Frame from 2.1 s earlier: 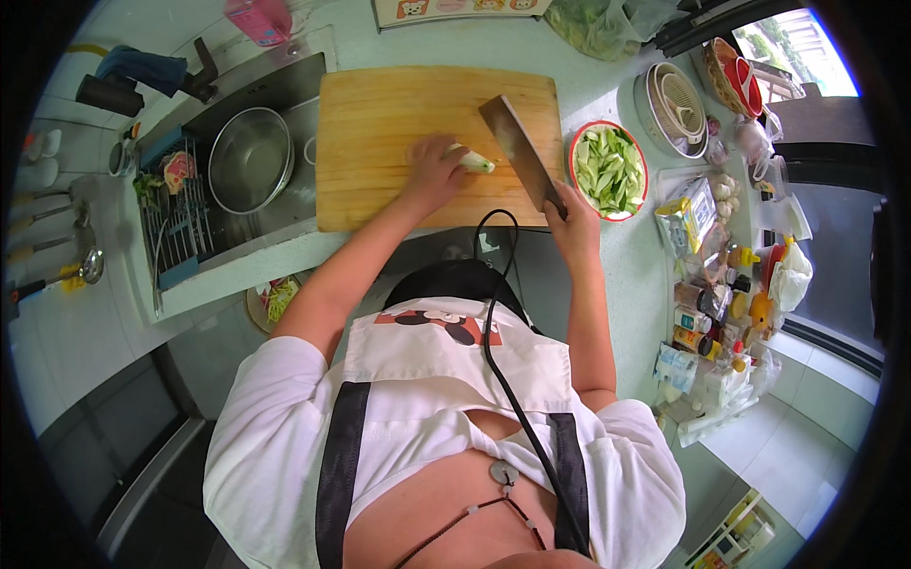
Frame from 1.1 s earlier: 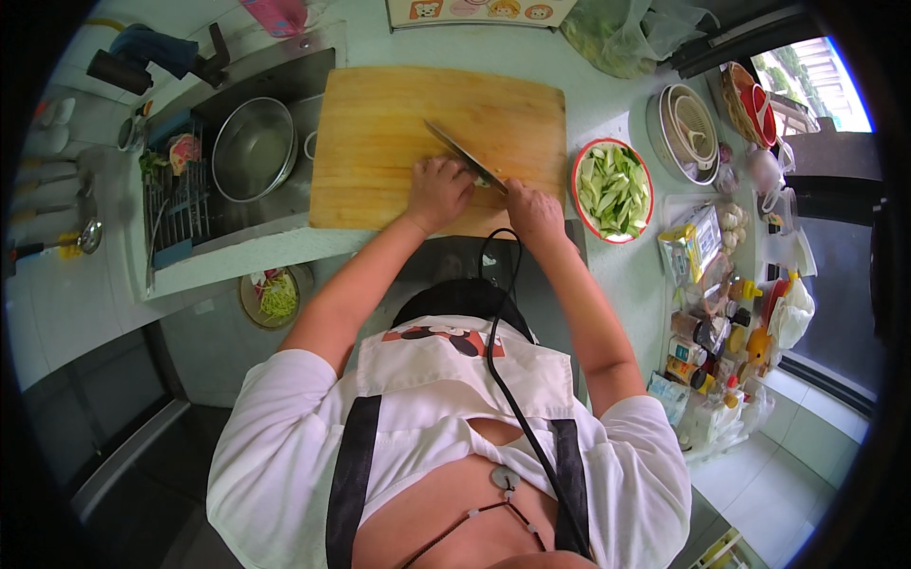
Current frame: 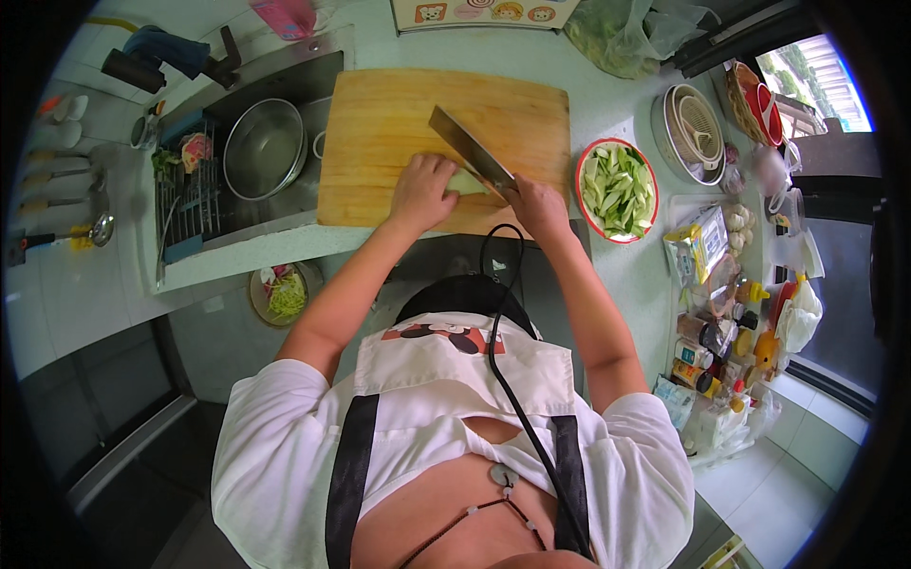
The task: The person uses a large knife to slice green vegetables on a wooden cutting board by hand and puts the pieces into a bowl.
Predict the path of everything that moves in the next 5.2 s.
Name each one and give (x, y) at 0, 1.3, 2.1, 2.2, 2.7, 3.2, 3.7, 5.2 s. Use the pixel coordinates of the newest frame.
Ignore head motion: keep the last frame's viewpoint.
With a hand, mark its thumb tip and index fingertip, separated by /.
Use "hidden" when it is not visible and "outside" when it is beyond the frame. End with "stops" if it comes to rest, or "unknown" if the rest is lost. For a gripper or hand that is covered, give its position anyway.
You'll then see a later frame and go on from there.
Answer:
cleaver with wooden handle: (477, 154) (496, 185) (474, 155) (476, 165) (477, 186) (458, 162) (496, 162) (477, 164)
left hand: (452, 193)/(455, 172) (464, 194)/(470, 175) (459, 212)/(461, 199) (460, 211)/(463, 195) (465, 209)/(468, 191) (467, 215)/(465, 198) (460, 208)/(453, 186) (443, 203)/(448, 187)
right hand: (514, 192)/(517, 186) (544, 221)/(543, 211) (518, 188)/(517, 183) (520, 195)/(519, 188) (527, 220)/(528, 212) (508, 198)/(509, 195) (531, 203)/(534, 198) (513, 197)/(519, 190)

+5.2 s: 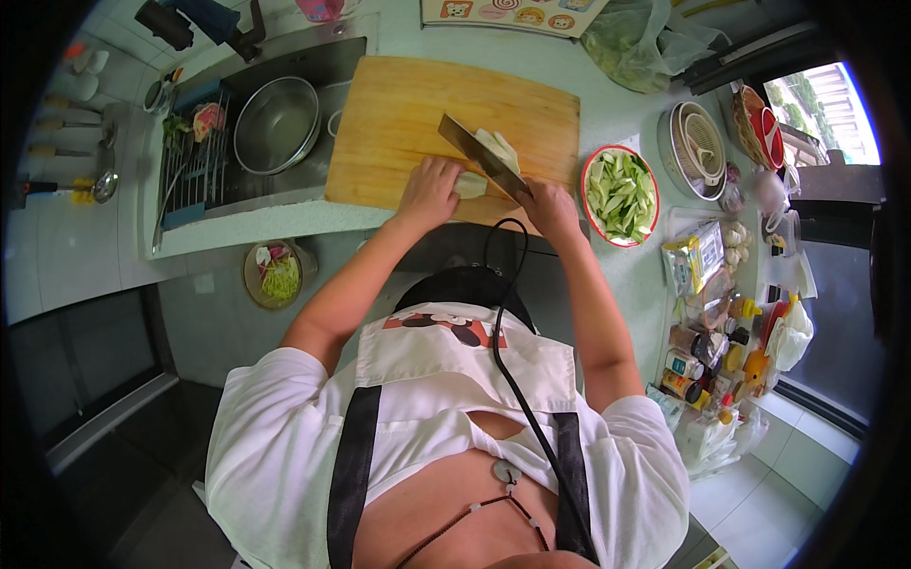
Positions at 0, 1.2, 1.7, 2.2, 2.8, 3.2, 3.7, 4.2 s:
cleaver with wooden handle: (487, 158) (490, 169) (474, 162) (490, 164) (498, 168) (515, 153) (448, 147) (277, 191)
peeled green gourd chunk: (468, 185) (470, 174) (471, 180) (462, 174) (460, 177) (458, 188) (341, 200) (243, 291)
left hand: (451, 193)/(457, 176) (455, 178)/(464, 164) (456, 185)/(465, 173) (459, 197)/(458, 184) (449, 192)/(452, 181) (447, 198)/(460, 174) (348, 211)/(334, 195) (236, 285)/(241, 288)
right hand: (520, 192)/(525, 187) (536, 201)/(538, 190) (514, 190)/(522, 188) (527, 196)/(534, 195) (532, 205)/(539, 203) (534, 195)/(539, 194) (484, 189)/(490, 176) (319, 203)/(315, 191)

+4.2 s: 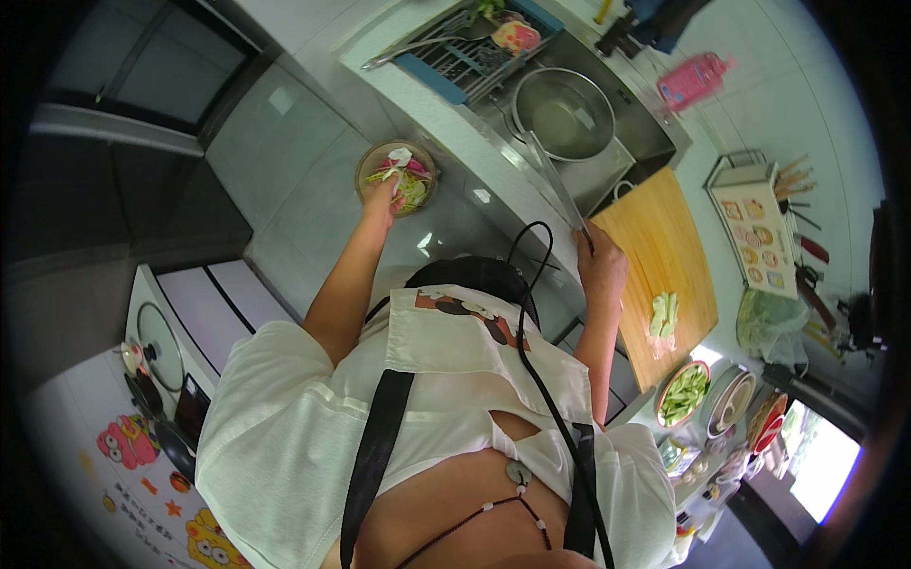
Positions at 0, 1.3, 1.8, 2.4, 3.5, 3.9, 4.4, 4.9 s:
cleaver with wooden handle: (558, 185) (662, 353) (670, 367) (666, 352) (671, 309) (655, 311) (645, 292) (657, 271)
left hand: (395, 173)/(393, 177) (618, 278)/(628, 271) (655, 289)/(666, 293) (628, 267)/(633, 265) (620, 293)/(636, 281) (619, 265)/(632, 268) (621, 273)/(629, 273) (618, 264)/(628, 267)
right hand: (582, 236)/(585, 224) (639, 391)/(646, 385) (650, 402)/(654, 396) (648, 390)/(655, 384) (661, 347)/(666, 343) (648, 350)/(650, 345) (640, 332)/(644, 326) (647, 308)/(649, 309)

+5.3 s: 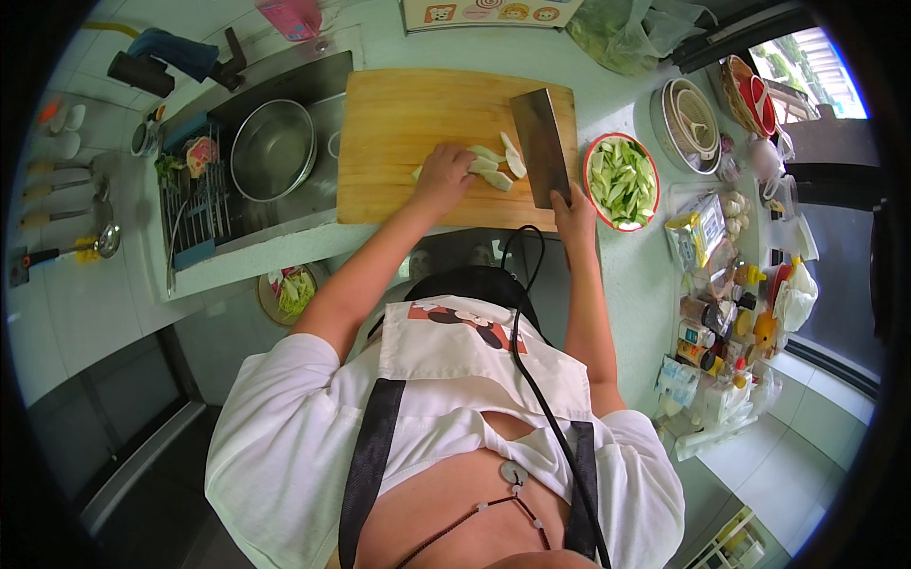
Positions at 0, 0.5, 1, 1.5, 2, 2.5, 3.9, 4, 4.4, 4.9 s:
cleaver with wooden handle: (542, 149) (548, 172) (545, 178) (546, 187) (553, 187) (530, 187) (568, 187) (567, 188) (556, 193) (548, 179)
left hand: (467, 175)/(472, 158) (483, 185)/(489, 177) (464, 175)/(472, 158) (452, 186)/(463, 172) (464, 187)/(471, 174) (475, 179)/(484, 169) (522, 180)/(527, 173) (522, 171)/(529, 164) (517, 185)/(526, 175) (518, 183)/(527, 171)
right hand: (553, 194)/(558, 189) (560, 215)/(566, 209) (560, 225)/(564, 218) (562, 232)/(569, 228) (567, 233)/(573, 227) (562, 229)/(565, 224) (579, 233)/(585, 225) (580, 233)/(585, 225) (577, 237)/(582, 228) (566, 220)/(574, 211)

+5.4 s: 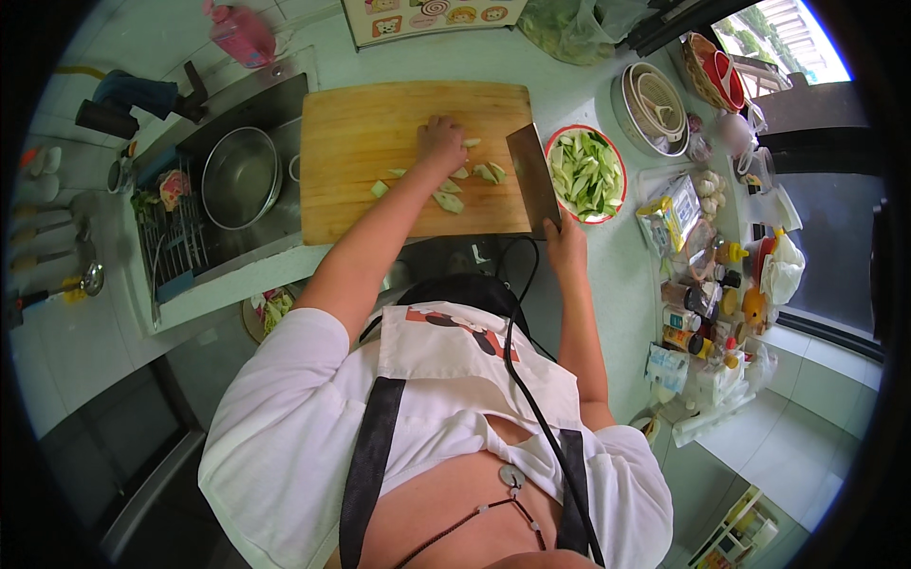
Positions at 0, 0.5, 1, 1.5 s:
cleaver with wooden handle: (532, 181) (514, 182) (458, 168) (472, 152)
bunch of pale green gourd slices: (453, 179) (453, 179) (408, 143) (460, 136)
left hand: (457, 147)/(459, 139) (388, 179)/(375, 159) (462, 168)/(430, 139) (480, 151)/(460, 126)
right hand: (546, 220)/(556, 213) (524, 214)/(527, 211) (460, 207)/(464, 200) (470, 194)/(471, 186)

